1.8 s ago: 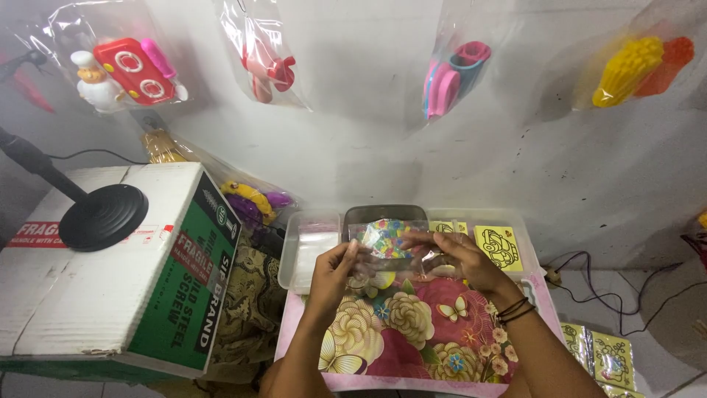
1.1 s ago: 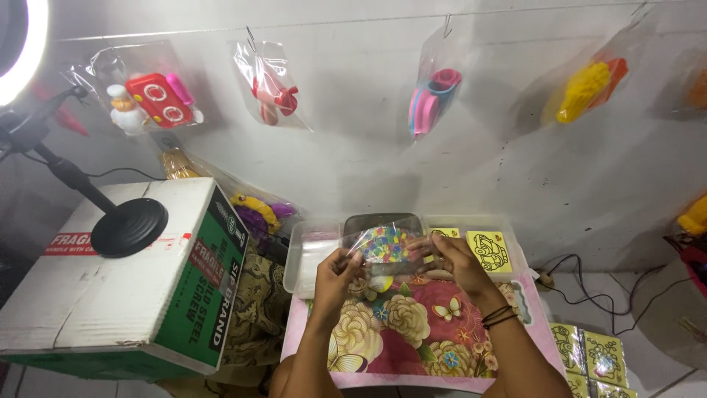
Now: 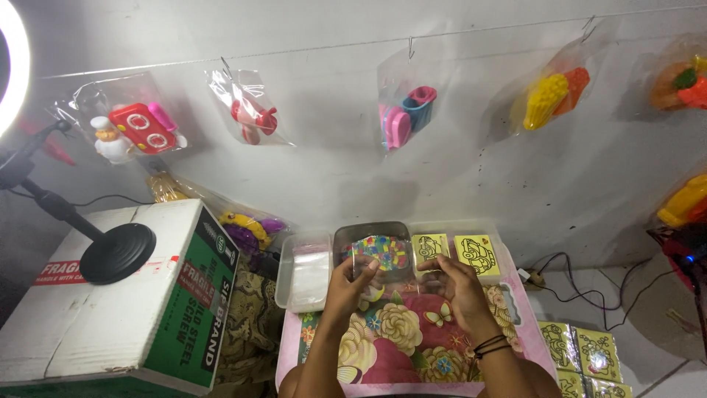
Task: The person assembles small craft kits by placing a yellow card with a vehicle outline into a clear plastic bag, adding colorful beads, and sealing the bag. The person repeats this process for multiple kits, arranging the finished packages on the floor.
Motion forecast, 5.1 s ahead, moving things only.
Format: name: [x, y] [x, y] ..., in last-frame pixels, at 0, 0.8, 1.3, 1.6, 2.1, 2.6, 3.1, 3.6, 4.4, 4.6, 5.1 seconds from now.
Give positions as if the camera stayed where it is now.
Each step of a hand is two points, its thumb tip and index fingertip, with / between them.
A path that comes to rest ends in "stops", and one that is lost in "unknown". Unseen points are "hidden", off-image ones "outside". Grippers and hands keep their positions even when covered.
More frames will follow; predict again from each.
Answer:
clear plastic bag: [387, 261] [399, 256] [396, 256] [379, 245] [362, 236] [359, 244] [380, 243] [382, 245] [383, 247] [381, 245] [372, 247]
yellow card with car outline: [476, 254] [476, 254] [476, 254] [476, 254] [476, 254] [476, 254] [476, 254] [476, 254] [471, 241] [465, 249] [448, 242]
left hand: [376, 263]/[376, 266] [378, 251]/[380, 257] [369, 251]/[372, 258] [357, 241]/[360, 260] [343, 238]/[346, 238] [339, 245]/[343, 250] [358, 246]/[363, 252] [362, 242]/[367, 252] [364, 243]/[370, 250] [362, 243]/[368, 250] [354, 242]/[360, 247]
right hand: [439, 259]/[423, 268] [446, 252]/[433, 253] [500, 251]/[489, 252] [557, 270]/[546, 270] [554, 338]/[551, 329] [565, 306]/[564, 302] [482, 252]/[482, 252] [468, 258]/[465, 265] [458, 259]/[465, 261] [478, 256]/[475, 245] [471, 236]/[449, 235]

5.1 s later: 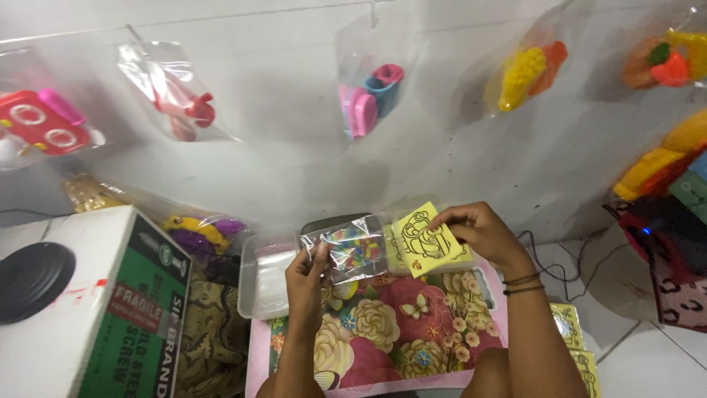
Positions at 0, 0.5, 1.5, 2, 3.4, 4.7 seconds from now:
clear plastic bag: [347, 250] [343, 252] [350, 248] [353, 253] [383, 250] [374, 255]
yellow card with car outline: [426, 238] [428, 231] [418, 231] [409, 235] [384, 244] [375, 249]
left hand: [326, 247]/[334, 251] [322, 250]/[331, 258] [341, 247]/[348, 254] [363, 254]/[358, 248] [370, 260]/[359, 249] [369, 258]/[359, 241]
right hand: [450, 229]/[427, 229] [432, 243]/[456, 198] [440, 237]/[449, 219] [433, 238]/[438, 221] [418, 247]/[421, 239] [412, 249]/[410, 239]

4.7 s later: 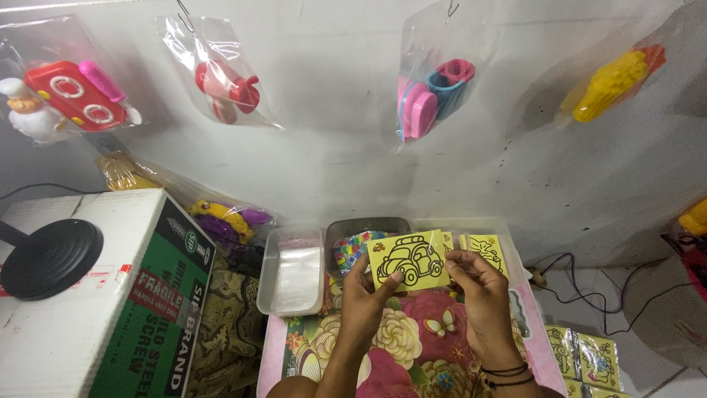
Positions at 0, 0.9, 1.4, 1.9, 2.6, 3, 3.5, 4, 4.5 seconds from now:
clear plastic bag: [404, 268] [403, 264] [399, 263] [422, 258] [400, 262] [400, 257] [399, 257] [395, 255] [318, 238]
yellow card with car outline: [408, 262] [397, 261] [396, 260] [416, 283] [403, 292] [405, 290] [405, 290] [400, 288] [337, 266]
left hand: [400, 272]/[390, 250] [396, 271]/[386, 254] [397, 270]/[384, 255] [388, 270]/[391, 254] [390, 267]/[391, 264] [387, 265]/[391, 263] [386, 265]/[388, 263] [381, 264]/[382, 261] [317, 254]/[306, 254]
right hand: [448, 266]/[446, 255] [459, 263]/[459, 252] [430, 275]/[434, 266] [440, 271]/[442, 263] [484, 268]/[481, 284] [484, 275]/[480, 290] [474, 270]/[464, 281] [470, 269]/[460, 281] [443, 265]/[435, 272]

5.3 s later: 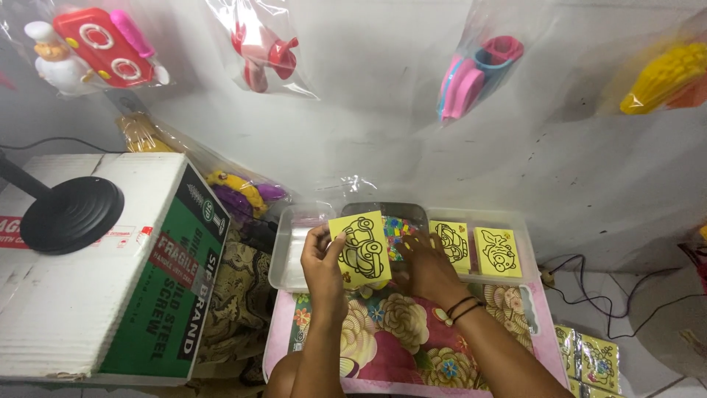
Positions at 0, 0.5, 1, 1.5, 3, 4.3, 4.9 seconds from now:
clear plastic bag: [357, 217] [362, 219] [362, 221] [363, 221] [373, 231] [419, 279] [422, 292]
yellow card with car outline: [361, 250] [365, 252] [368, 252] [368, 253] [374, 256] [404, 299] [408, 304]
packet of colorful beads: hidden hidden hidden hidden [417, 259] [449, 251] [419, 270]
left hand: [343, 236]/[336, 228] [350, 235]/[344, 226] [351, 235]/[346, 227] [352, 234]/[348, 227] [363, 235]/[360, 229] [407, 279]/[399, 266] [414, 283]/[406, 277]
right hand: [397, 275]/[397, 249] [393, 268]/[392, 250] [390, 263]/[393, 255] [391, 265]/[395, 255] [429, 249]/[432, 234] [455, 241]/[464, 228] [423, 263]/[436, 242]

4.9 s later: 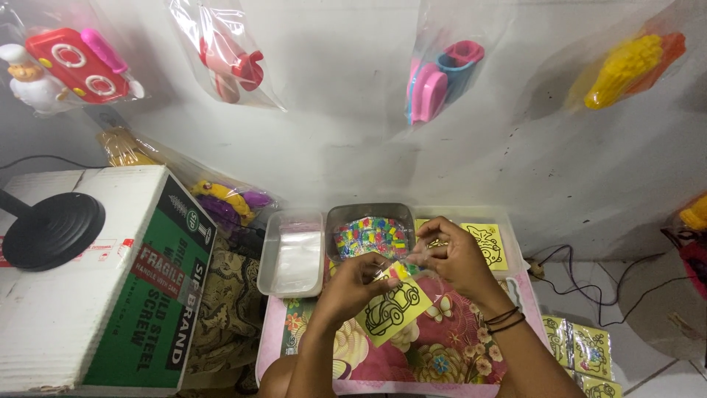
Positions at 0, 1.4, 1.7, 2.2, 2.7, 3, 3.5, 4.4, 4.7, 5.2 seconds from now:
clear plastic bag: [407, 290] [409, 265] [407, 269] [416, 268] [416, 268] [415, 266] [424, 268] [431, 271] [430, 271] [419, 249]
yellow card with car outline: [393, 303] [388, 272] [385, 271] [395, 271] [396, 270] [394, 268] [403, 270] [410, 273] [409, 273] [392, 254]
packet of colorful beads: [402, 269] [410, 254] [412, 256] [403, 254] [406, 253] [402, 252] [399, 250] [395, 252] [394, 252] [368, 235]
left hand: [398, 282]/[390, 276] [373, 250]/[374, 244] [365, 244]/[373, 253] [390, 252]/[388, 251] [397, 259]/[386, 249] [399, 259]/[387, 248] [394, 252]/[395, 259] [395, 256]/[397, 267] [396, 255]/[398, 268] [366, 246]/[375, 250]
right hand: [406, 262]/[417, 240] [418, 256]/[416, 231] [420, 257]/[416, 229] [416, 254]/[419, 231] [417, 245]/[413, 233] [415, 254]/[414, 243] [416, 250]/[412, 243] [411, 255]/[418, 250] [410, 256]/[417, 252] [420, 237]/[422, 247]

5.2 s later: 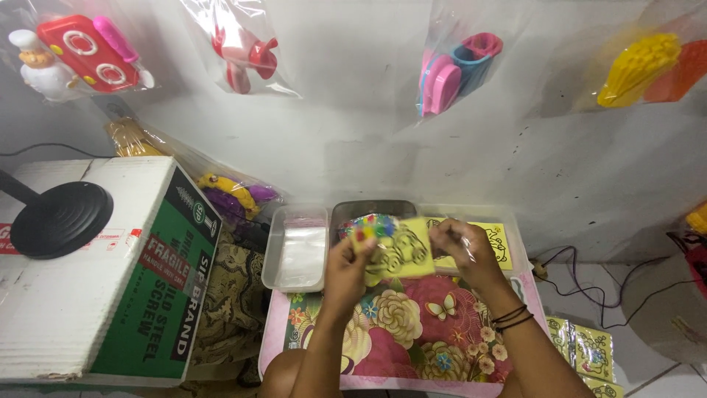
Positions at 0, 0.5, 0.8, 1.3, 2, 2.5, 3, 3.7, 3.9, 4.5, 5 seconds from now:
clear plastic bag: [425, 245] [387, 231] stops
yellow card with car outline: [398, 250] [364, 236] stops
packet of colorful beads: [374, 230] [339, 223] [336, 224] [335, 225] [340, 225] stops
left hand: [372, 241]/[381, 246] [341, 232]/[349, 233] [335, 231]/[345, 231] [337, 230]/[347, 231] [341, 229]/[350, 232] stops
right hand: [426, 234]/[428, 244] [408, 251]/[412, 269] [366, 267]/[381, 289] [366, 292]/[356, 285] [363, 295]/[360, 292] [367, 293]/[362, 292] [365, 286]/[360, 287] [365, 285]/[370, 286] [367, 284]/[379, 290] [388, 270]/[389, 273] [378, 286]/[378, 287]

